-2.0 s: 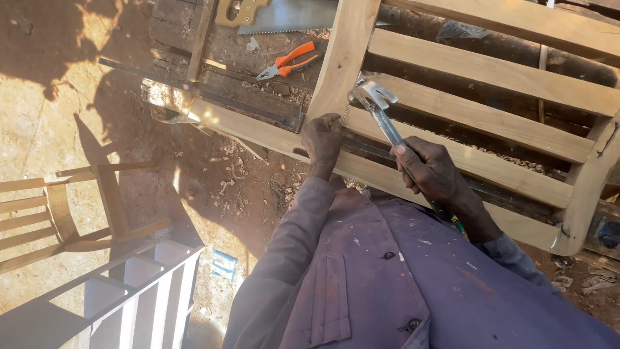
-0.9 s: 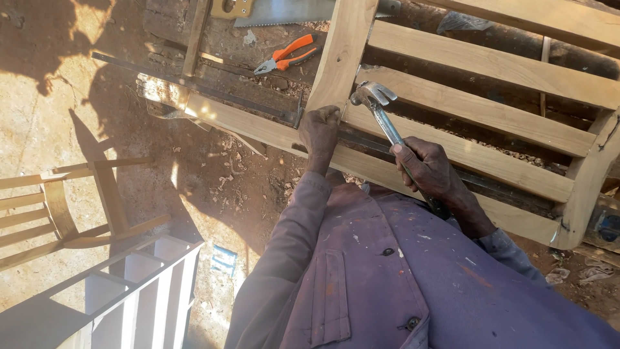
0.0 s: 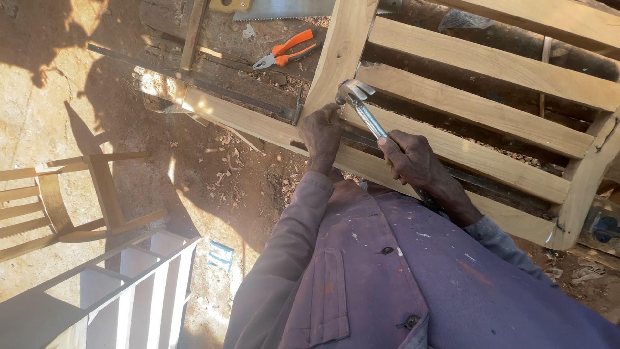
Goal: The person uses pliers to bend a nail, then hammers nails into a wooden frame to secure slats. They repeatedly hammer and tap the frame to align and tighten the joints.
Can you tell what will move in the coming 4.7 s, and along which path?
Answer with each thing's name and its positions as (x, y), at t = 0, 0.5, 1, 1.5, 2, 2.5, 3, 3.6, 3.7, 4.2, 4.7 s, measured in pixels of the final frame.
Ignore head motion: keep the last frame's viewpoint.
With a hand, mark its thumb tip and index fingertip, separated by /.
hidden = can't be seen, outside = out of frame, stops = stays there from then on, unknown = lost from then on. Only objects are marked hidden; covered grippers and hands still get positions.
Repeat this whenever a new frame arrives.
steel claw hammer: (384, 139) (379, 140) (381, 136) (381, 137) (370, 131) (377, 127) (378, 126) (364, 131) (359, 131) (366, 130) (383, 124)
left hand: (335, 111)/(338, 108) (336, 111)/(341, 107) (338, 113)/(340, 109) (323, 106)/(326, 100) (323, 107)/(327, 100) (324, 106)/(327, 99) (327, 105)/(331, 101) (336, 135)/(348, 108) (339, 135)/(352, 105) (328, 121)/(357, 108) (355, 140)/(358, 129)
right hand: (382, 134)/(383, 158) (378, 137)/(383, 150) (380, 128)/(386, 148) (381, 133)/(387, 154) (367, 130)/(380, 145) (377, 125)/(382, 148) (371, 126)/(388, 142) (346, 139)/(346, 138) (342, 140)/(343, 139) (348, 140)/(349, 140) (360, 135)/(360, 133)

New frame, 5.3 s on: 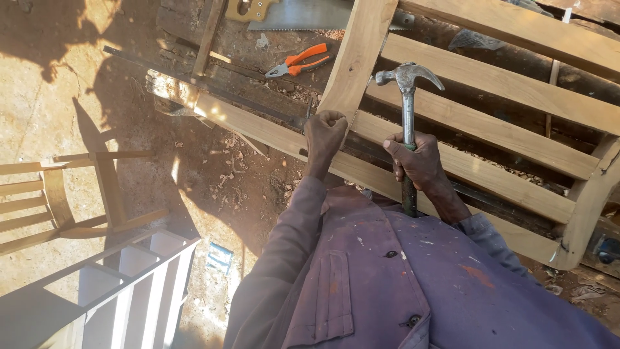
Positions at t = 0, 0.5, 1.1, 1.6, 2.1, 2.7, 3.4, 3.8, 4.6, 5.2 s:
steel claw hammer: (409, 138) (420, 137) (419, 137) (397, 136) (388, 137) (389, 134) (393, 129) (384, 138) (387, 135) (405, 140)
single steel nail: (360, 129) (354, 116) (354, 117) (354, 118) hidden hidden hidden hidden hidden hidden
left hand: (346, 122)/(346, 120) (349, 115)/(349, 112) (348, 114)/(350, 112) (350, 118)/(352, 116) (351, 116)/(354, 113) (341, 117)/(346, 109) (338, 116)/(343, 107) (338, 115)/(344, 106) stops
right hand: (388, 141)/(387, 140) (400, 139)/(398, 141) (398, 139)/(396, 141) (397, 128)/(393, 153) (386, 134)/(394, 150) (389, 131)/(389, 154) (392, 126)/(394, 150) (381, 136)/(395, 148) (377, 134)/(395, 146) (386, 148)/(391, 160)

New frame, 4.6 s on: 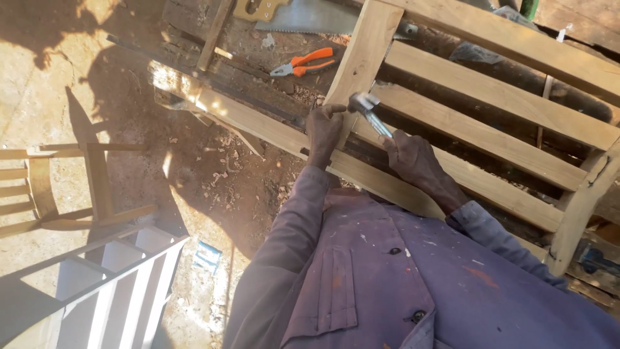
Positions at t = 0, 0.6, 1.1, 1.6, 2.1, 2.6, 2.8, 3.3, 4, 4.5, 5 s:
steel claw hammer: (389, 139) (408, 143) (421, 149) (421, 178) (433, 210) (475, 244) (512, 266) (553, 295) (565, 298) (536, 320) (538, 334)
handful of small nails: hidden (340, 130) hidden hidden hidden hidden (461, 239) (522, 265) (536, 272) hidden hidden
left hand: (342, 117)/(349, 109) (342, 126)/(352, 109) (368, 149)/(391, 121) (375, 177)/(415, 152) (402, 192)/(436, 193) (462, 205)/(480, 231) (492, 212)/(508, 248) (535, 246)/(572, 262) (552, 244)/(579, 274) (523, 302)/(510, 300) (510, 318)/(515, 314)
right hand: (380, 137)/(397, 150) (389, 150)/(393, 162) (395, 155)/(395, 148) (391, 178)/(393, 175) (403, 202)/(404, 203) (452, 233)/(450, 235) (487, 250)/(487, 248) (533, 279)/(539, 280) (548, 286)/(550, 287) (513, 310)/(510, 309) (519, 321)/(512, 321)

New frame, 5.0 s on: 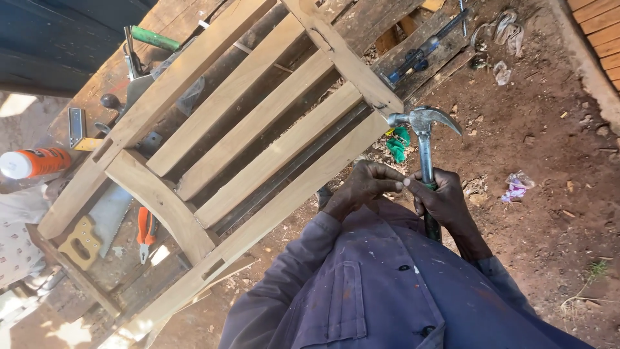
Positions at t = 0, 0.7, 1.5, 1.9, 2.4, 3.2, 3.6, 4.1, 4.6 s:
steel claw hammer: (427, 171) (443, 158) (444, 155) (441, 153) (433, 144) (404, 102) (395, 93) (399, 93) (394, 97)
left hand: (403, 187)/(404, 178) (356, 89)/(353, 87) (355, 74)/(353, 72) (356, 79)/(355, 74) (357, 79)/(358, 77) (357, 77)/(361, 78) (355, 79)/(358, 82) stops
right hand: (408, 182)/(409, 184) (424, 159)/(425, 165) (427, 158)/(426, 165) (424, 157)/(425, 165) (418, 147)/(417, 155) (403, 105)/(404, 125) (393, 99)/(401, 113) (399, 98)/(402, 119) (394, 104)/(397, 118)

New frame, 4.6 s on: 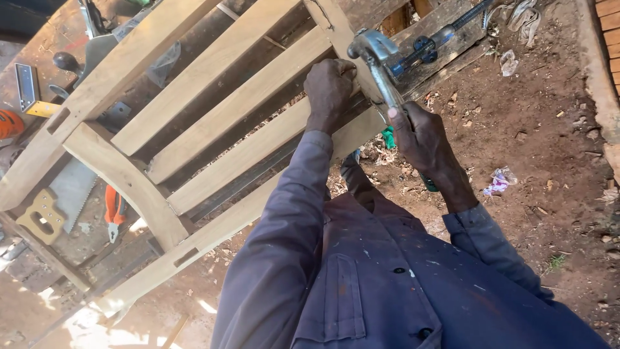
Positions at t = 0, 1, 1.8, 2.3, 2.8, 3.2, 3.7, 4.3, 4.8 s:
steel claw hammer: (394, 105) (389, 99) (395, 100) (387, 103) (394, 106) (398, 120) (368, 131) (380, 138) (420, 128)
left hand: (349, 72)/(355, 75) (333, 66)/(338, 61) (333, 67)/(338, 59) (333, 65)/(339, 59) (335, 69)/(340, 62) (311, 68)/(325, 60) (343, 131)/(353, 95) (332, 124)/(358, 109) (381, 141)/(380, 137)
right hand: (393, 114)/(395, 127) (389, 107)/(397, 120) (396, 111)/(392, 121) (386, 110)/(394, 123) (394, 117)/(394, 130) (384, 133)/(390, 160) (352, 138)/(354, 140) (358, 144)/(358, 144) (386, 143)/(389, 142)

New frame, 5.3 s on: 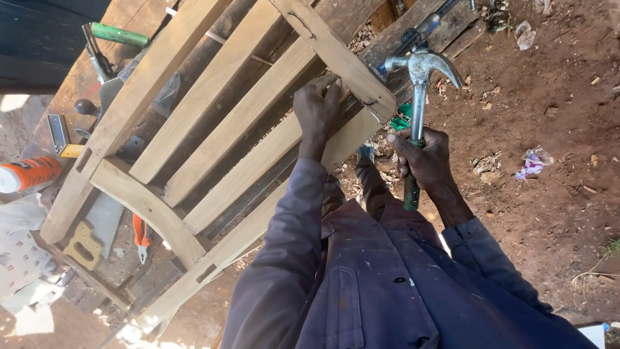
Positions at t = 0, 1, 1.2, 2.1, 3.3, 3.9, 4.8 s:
steel claw hammer: (418, 127) (413, 129) (410, 128) (380, 106) (379, 101) stops
left hand: (337, 83)/(340, 78) (343, 80)/(344, 76) (343, 80)/(343, 76) (343, 80)/(344, 75) (322, 82)/(328, 69) (322, 84)/(326, 73) (322, 83)/(326, 75)
right hand: (391, 136)/(394, 139) (392, 139)/(394, 141) (389, 139)/(391, 142) (378, 116)/(389, 123) (376, 110)/(381, 119) (370, 107)/(382, 109) (371, 103)/(386, 114)

